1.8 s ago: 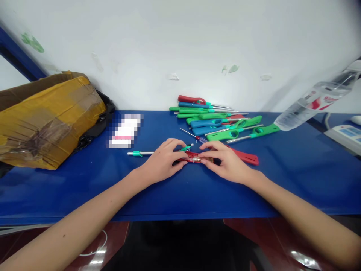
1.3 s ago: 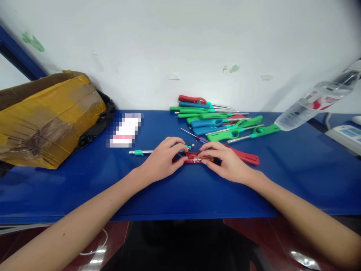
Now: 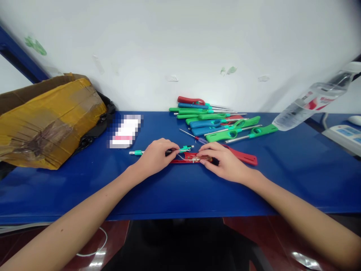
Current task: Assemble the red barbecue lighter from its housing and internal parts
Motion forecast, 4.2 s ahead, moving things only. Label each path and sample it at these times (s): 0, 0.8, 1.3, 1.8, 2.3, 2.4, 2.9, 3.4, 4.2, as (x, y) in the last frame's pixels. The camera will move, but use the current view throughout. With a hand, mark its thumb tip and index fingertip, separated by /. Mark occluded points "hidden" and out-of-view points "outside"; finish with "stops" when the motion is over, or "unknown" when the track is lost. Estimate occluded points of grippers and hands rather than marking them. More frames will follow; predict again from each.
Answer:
left hand: (178, 151)/(180, 152) (180, 165)/(184, 147) (179, 161)/(183, 147) (179, 162)/(180, 144) (164, 138)/(169, 138) (164, 140)/(170, 139) (170, 147)/(174, 146) (173, 149)/(175, 150) (182, 150)/(185, 145)
right hand: (202, 161)/(196, 159) (219, 140)/(215, 139) (222, 137)/(220, 137) (227, 133)/(225, 134) (223, 137)/(220, 137) (222, 137)/(220, 138) (208, 152)/(205, 150) (204, 158)/(198, 155) (203, 158)/(198, 157)

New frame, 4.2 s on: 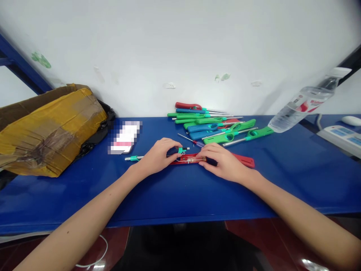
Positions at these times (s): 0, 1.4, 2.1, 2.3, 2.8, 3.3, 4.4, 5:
red lighter housing half with fuel tank: (188, 160) (187, 168) (186, 165) stops
metal nozzle and teal trigger assembly: (179, 151) (180, 154) (177, 156) (178, 157) (179, 158) (178, 156) (178, 158) (180, 162)
left hand: (181, 154)/(184, 149) (183, 159)/(188, 151) (178, 157)/(182, 157) (177, 157)/(182, 159) (178, 158)/(183, 159) (180, 152)/(184, 150) (182, 153)/(181, 154) (185, 167)/(184, 161)

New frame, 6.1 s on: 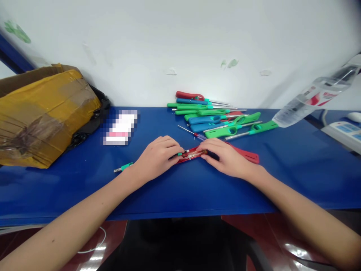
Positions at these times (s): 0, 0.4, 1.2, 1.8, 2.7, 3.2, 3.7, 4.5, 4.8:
left hand: (183, 156)/(184, 154) (181, 159)/(183, 160) (180, 158)/(185, 158) (179, 159)/(186, 158) (177, 149)/(187, 147) (178, 152)/(185, 149) (178, 149)/(182, 149) (172, 152)/(184, 149) (166, 147)/(174, 144)

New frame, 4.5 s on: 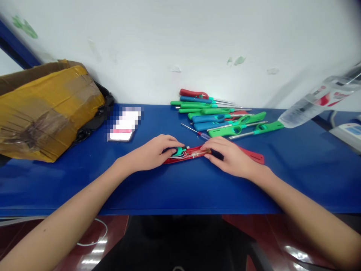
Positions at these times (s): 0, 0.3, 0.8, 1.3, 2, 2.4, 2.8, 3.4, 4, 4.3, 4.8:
left hand: (175, 150)/(186, 147) (169, 144)/(177, 141) (165, 155)/(170, 154) (167, 152)/(172, 147) (168, 150)/(174, 150) (167, 150)/(174, 150) (168, 151)/(175, 153) (168, 160)/(175, 153) (168, 156)/(173, 147) (166, 153)/(171, 150) (168, 154)/(172, 154)
right hand: (207, 155)/(200, 153) (207, 156)/(201, 153) (207, 155)/(200, 153) (207, 155)/(201, 154) (207, 155)/(199, 154) (208, 155)/(200, 150) (199, 152)/(194, 149) (189, 152)/(185, 150) stops

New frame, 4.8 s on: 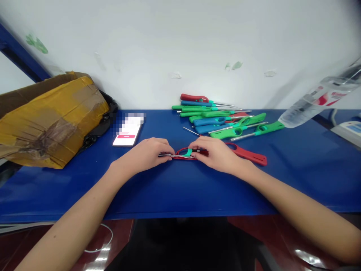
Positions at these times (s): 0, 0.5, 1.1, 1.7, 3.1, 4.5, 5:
metal nozzle and teal trigger assembly: (185, 154) (186, 153) (186, 154) (178, 150) (179, 149) (179, 153) (181, 153)
empty red lighter cover half: (243, 154) (243, 154) (243, 154) (242, 152) (260, 141) (243, 157) (243, 157)
left hand: (171, 157)/(175, 157) (177, 158)/(180, 159) (181, 159)/(185, 157) (177, 154)/(184, 146) (179, 154)/(184, 146) (179, 159)/(184, 150) (181, 159)/(186, 152)
right hand: (193, 153)/(189, 151) (200, 146)/(194, 149) (196, 155)/(192, 153) (229, 141)/(226, 142) (258, 111)/(253, 110) (215, 157)/(208, 151) (200, 157)/(194, 152)

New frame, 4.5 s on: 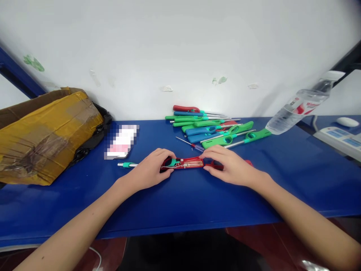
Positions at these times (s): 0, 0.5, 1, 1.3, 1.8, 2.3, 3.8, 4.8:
left hand: (172, 170)/(177, 161) (173, 170)/(179, 162) (174, 171)/(179, 162) (176, 170)/(180, 160) (174, 169)/(179, 162) (175, 164)/(179, 158) stops
right hand: (206, 167)/(199, 161) (192, 167)/(186, 163) (188, 170)/(182, 165) (188, 170)/(183, 165) (188, 169)/(185, 159) (188, 169)/(185, 161) (188, 167)/(183, 160) (191, 165)/(185, 165)

